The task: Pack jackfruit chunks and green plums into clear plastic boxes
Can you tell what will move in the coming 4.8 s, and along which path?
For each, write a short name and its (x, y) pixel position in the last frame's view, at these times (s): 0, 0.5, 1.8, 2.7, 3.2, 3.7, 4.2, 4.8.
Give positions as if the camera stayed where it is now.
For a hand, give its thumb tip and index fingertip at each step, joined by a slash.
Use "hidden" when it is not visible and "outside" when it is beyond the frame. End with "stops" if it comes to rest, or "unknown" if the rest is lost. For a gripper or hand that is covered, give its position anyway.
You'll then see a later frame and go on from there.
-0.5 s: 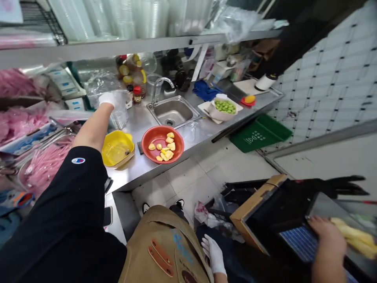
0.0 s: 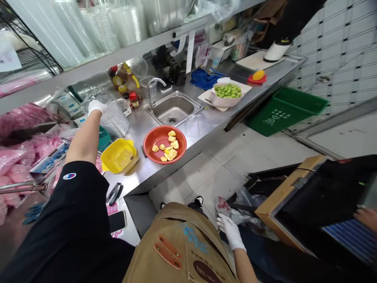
left hand: (106, 107)/(105, 105) (180, 136)/(178, 138) (182, 182)/(182, 180) (125, 172)/(125, 172) (130, 158)/(129, 160) (187, 153)/(180, 153) (230, 231)/(213, 212) (278, 259)/(249, 246)
right hand: (222, 217)/(219, 216) (234, 189)/(231, 187) (276, 148)/(276, 151) (160, 152)/(160, 153) (212, 145)/(209, 147) (245, 166)/(236, 166) (250, 276)/(236, 263) outside

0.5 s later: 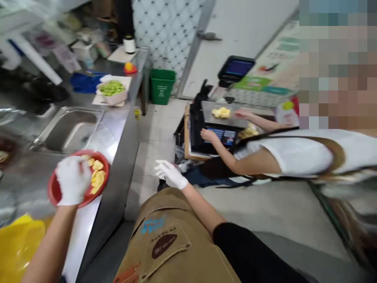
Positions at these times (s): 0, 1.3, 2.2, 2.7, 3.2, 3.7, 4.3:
left hand: (83, 163)/(84, 165) (126, 193)/(126, 191) (43, 263)/(47, 261) (43, 234)/(46, 236) (105, 171)/(99, 176) (167, 203)/(152, 201) (192, 191)/(181, 199)
right hand: (159, 165)/(159, 163) (159, 120)/(162, 121) (75, 195)/(80, 192) (125, 145)/(126, 146) (150, 147)/(148, 149) (193, 213)/(187, 210) (219, 193)/(210, 191)

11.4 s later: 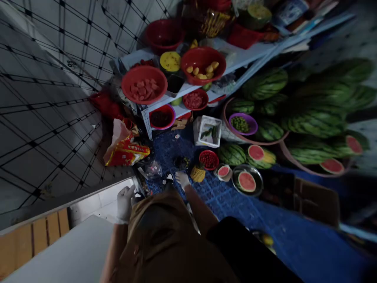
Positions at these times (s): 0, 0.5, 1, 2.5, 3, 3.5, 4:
white cold room door: (68, 255) (68, 255) (68, 255) (68, 255) (68, 255) (68, 255) outside
left hand: (135, 184)/(128, 196) (154, 175)/(140, 179) unknown

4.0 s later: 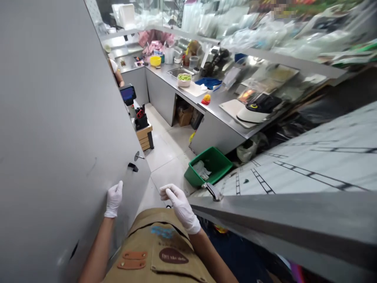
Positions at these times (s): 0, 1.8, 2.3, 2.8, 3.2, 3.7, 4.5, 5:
white cold room door: (59, 153) (152, 260) stops
right hand: (165, 186)/(162, 191) (144, 129)/(148, 133) (124, 128)/(126, 129) (114, 117)/(114, 121) (112, 118)/(110, 120) (84, 145)/(91, 141) (13, 201)/(24, 191) outside

